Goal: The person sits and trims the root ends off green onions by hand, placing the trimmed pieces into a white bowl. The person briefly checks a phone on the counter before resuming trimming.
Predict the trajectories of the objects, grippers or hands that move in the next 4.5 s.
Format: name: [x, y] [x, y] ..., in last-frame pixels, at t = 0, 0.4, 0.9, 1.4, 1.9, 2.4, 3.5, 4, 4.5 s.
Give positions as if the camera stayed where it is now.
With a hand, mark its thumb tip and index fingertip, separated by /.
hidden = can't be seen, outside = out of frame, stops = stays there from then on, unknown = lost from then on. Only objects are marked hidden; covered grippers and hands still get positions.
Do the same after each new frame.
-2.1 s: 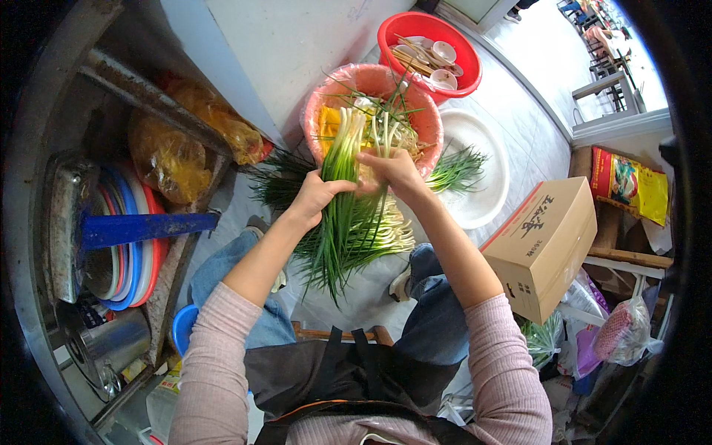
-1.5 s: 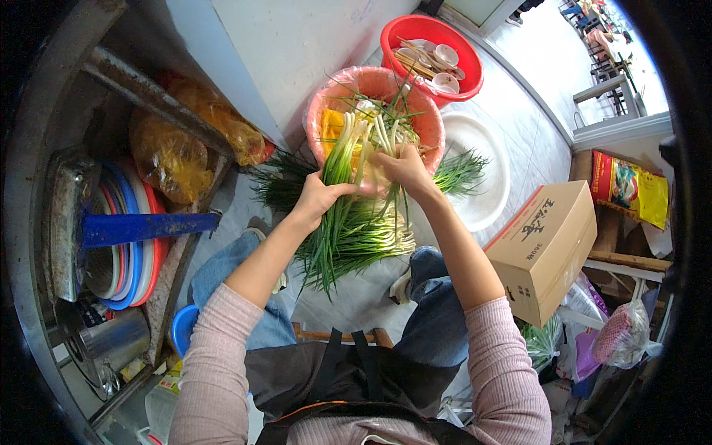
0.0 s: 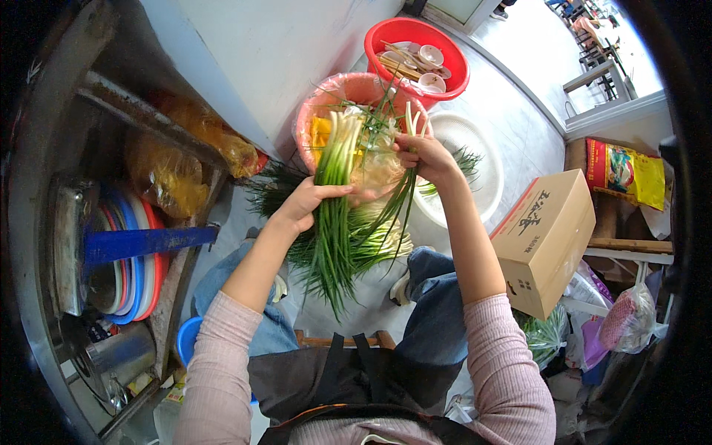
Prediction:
large bunch of green onions: [333, 198] [330, 197] [320, 190] [328, 193] [334, 195] [329, 194] [329, 192] [332, 197] [320, 192]
small handful of green onions: [407, 172] [396, 173] [406, 163] [375, 181] [374, 174] [411, 182] [441, 170] hidden hidden
left hand: [351, 189]/[355, 181] [351, 191]/[355, 182] [334, 180]/[336, 178] [345, 183]/[346, 176] [355, 192]/[353, 182] [345, 190]/[348, 184] [345, 192]/[344, 185] [353, 188]/[352, 178] [336, 182]/[338, 176]
right hand: [398, 135]/[397, 137] [382, 139]/[380, 143] [384, 142]/[390, 145] [355, 153]/[353, 160] [356, 156]/[354, 160] [413, 152]/[404, 153] [448, 166]/[446, 152] [357, 157]/[352, 164] [338, 159]/[338, 164]

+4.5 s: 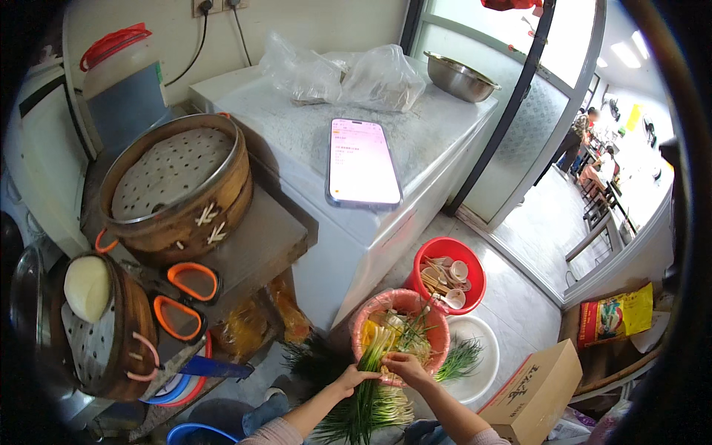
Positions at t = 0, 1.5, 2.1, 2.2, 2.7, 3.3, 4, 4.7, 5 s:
large bunch of green onions: [366, 378] [354, 365] [361, 376] [367, 384] [381, 391] [374, 385] stops
small handful of green onions: hidden hidden [400, 370] [404, 382] [412, 386] [417, 379] stops
left hand: [380, 374]/[380, 369] [368, 360]/[364, 356] [375, 371]/[374, 370] [381, 374]/[382, 373] [394, 386]/[396, 380] [386, 382]/[386, 376] [379, 384]/[376, 379] [386, 390]/[385, 383] [386, 387]/[383, 377]
right hand: [384, 359]/[383, 361] [382, 352]/[383, 351] [400, 349]/[393, 354] [403, 361]/[397, 363] [401, 374]/[399, 375] [410, 361]/[407, 365] [421, 349]/[413, 350] [410, 356]/[404, 358] [410, 358]/[406, 361]

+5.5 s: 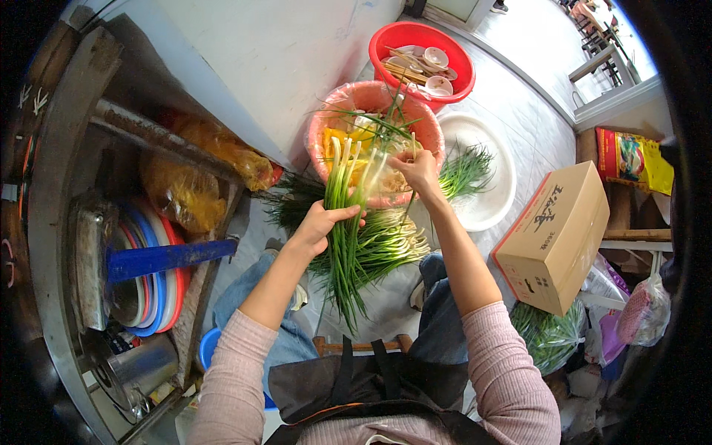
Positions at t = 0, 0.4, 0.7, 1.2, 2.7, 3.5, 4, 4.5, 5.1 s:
large bunch of green onions: [342, 218] [345, 213] [345, 211] [341, 208] [317, 205] [347, 216] [347, 211] [342, 208] [330, 212]
small handful of green onions: [414, 184] [395, 189] [382, 189] [385, 193] [437, 128] [398, 191] [396, 193] [397, 183] [442, 138]
left hand: [358, 208]/[358, 193] [362, 205]/[364, 196] [358, 201]/[362, 192] [351, 191]/[364, 192] [340, 193]/[333, 188] [371, 210]/[370, 199] [363, 199]/[368, 192] [368, 205]/[357, 189] [351, 208]/[348, 196]
right hand: [391, 161]/[394, 157] [373, 162]/[369, 176] [372, 162]/[357, 175] [366, 177]/[360, 180] [409, 94]/[412, 95] [375, 172]/[373, 175] [374, 174]/[371, 179] [367, 174]/[374, 170] [416, 108]/[422, 113]

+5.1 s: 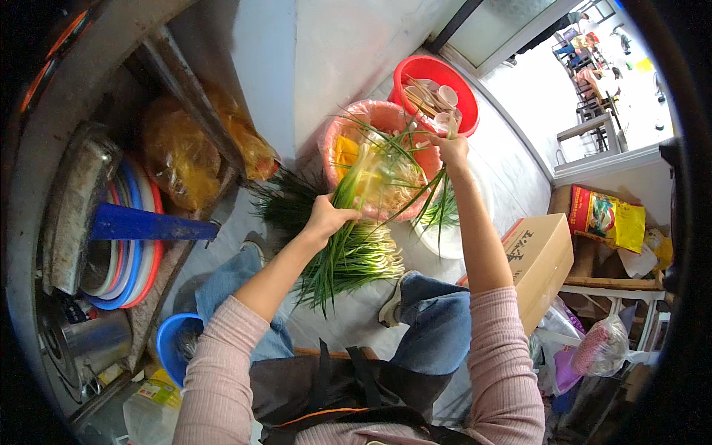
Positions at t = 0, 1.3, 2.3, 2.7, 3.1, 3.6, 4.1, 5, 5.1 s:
large bunch of green onions: [339, 214] [339, 210] [360, 220] [355, 216] [347, 205] [338, 206] [350, 212] [347, 209] [347, 208]
small handful of green onions: [445, 169] [456, 198] hidden hidden hidden hidden hidden hidden hidden
left hand: [361, 213]/[359, 202] [354, 212]/[350, 208] [376, 211]/[378, 208] [372, 205]/[372, 198] [368, 203]/[364, 190] [359, 201]/[355, 192] [366, 199]/[367, 199] stops
right hand: [428, 138]/[432, 143] [452, 196]/[452, 193] [377, 191]/[376, 190] [380, 186]/[378, 190] [384, 186]/[383, 189] [453, 151]/[450, 150] [380, 175]/[372, 178] [417, 178]/[423, 174] [407, 181]/[411, 180]

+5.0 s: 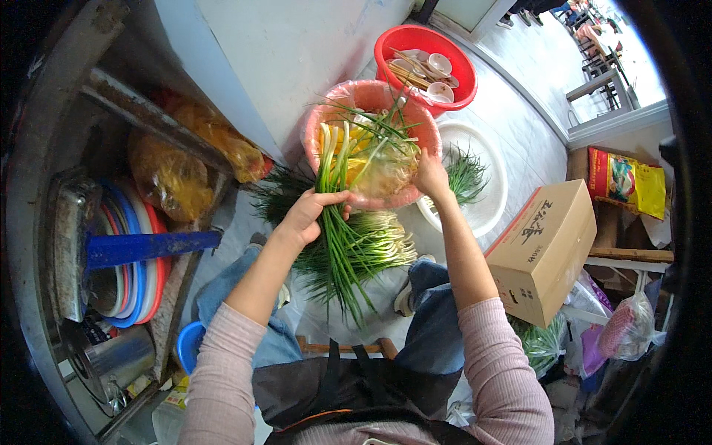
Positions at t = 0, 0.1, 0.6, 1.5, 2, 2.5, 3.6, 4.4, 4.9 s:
single green onion: [409, 162] [405, 162] [401, 159] [459, 176] hidden hidden hidden hidden hidden
single green onion: hidden hidden hidden hidden hidden [357, 164] [434, 124] hidden hidden
left hand: [345, 192]/[348, 188] [347, 192]/[349, 187] [349, 193]/[354, 187] [339, 188]/[349, 183] [329, 180]/[343, 178] [343, 187]/[347, 183] stops
right hand: [412, 158]/[418, 153] [401, 163]/[407, 161] [426, 132]/[416, 141] [457, 161]/[460, 157] [363, 183]/[361, 179] [354, 162]/[355, 160] [467, 122]/[462, 121] [367, 165]/[363, 166] [397, 142]/[391, 141]

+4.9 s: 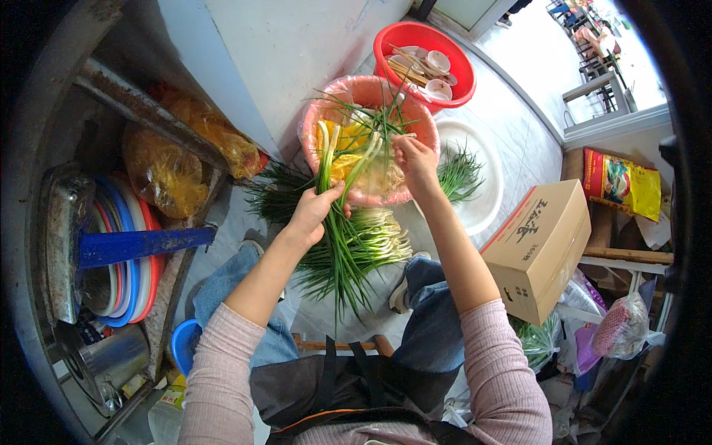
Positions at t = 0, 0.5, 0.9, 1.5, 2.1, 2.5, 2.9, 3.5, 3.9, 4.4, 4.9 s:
small handful of green onions: hidden hidden hidden [362, 174] [403, 175] [396, 176] [396, 177] [403, 179] [380, 181] [378, 185] [395, 180]
left hand: [342, 184]/[347, 185] [341, 185]/[348, 186] [345, 184]/[348, 183] [338, 180]/[342, 178] [350, 187]/[351, 185] [354, 190]/[355, 187] [353, 191]/[354, 188] [349, 189]/[350, 189] [360, 194]/[357, 193] [353, 186]/[354, 178] [353, 189]/[354, 185]
right hand: [396, 138]/[390, 138] [396, 140]/[395, 142] [365, 163]/[357, 170] [376, 153]/[359, 163] [388, 146]/[384, 151] [376, 152]/[374, 157] [377, 155]/[376, 157] [383, 152]/[378, 157] [375, 148]/[366, 167] [356, 179]/[358, 182] [378, 160]/[379, 161]

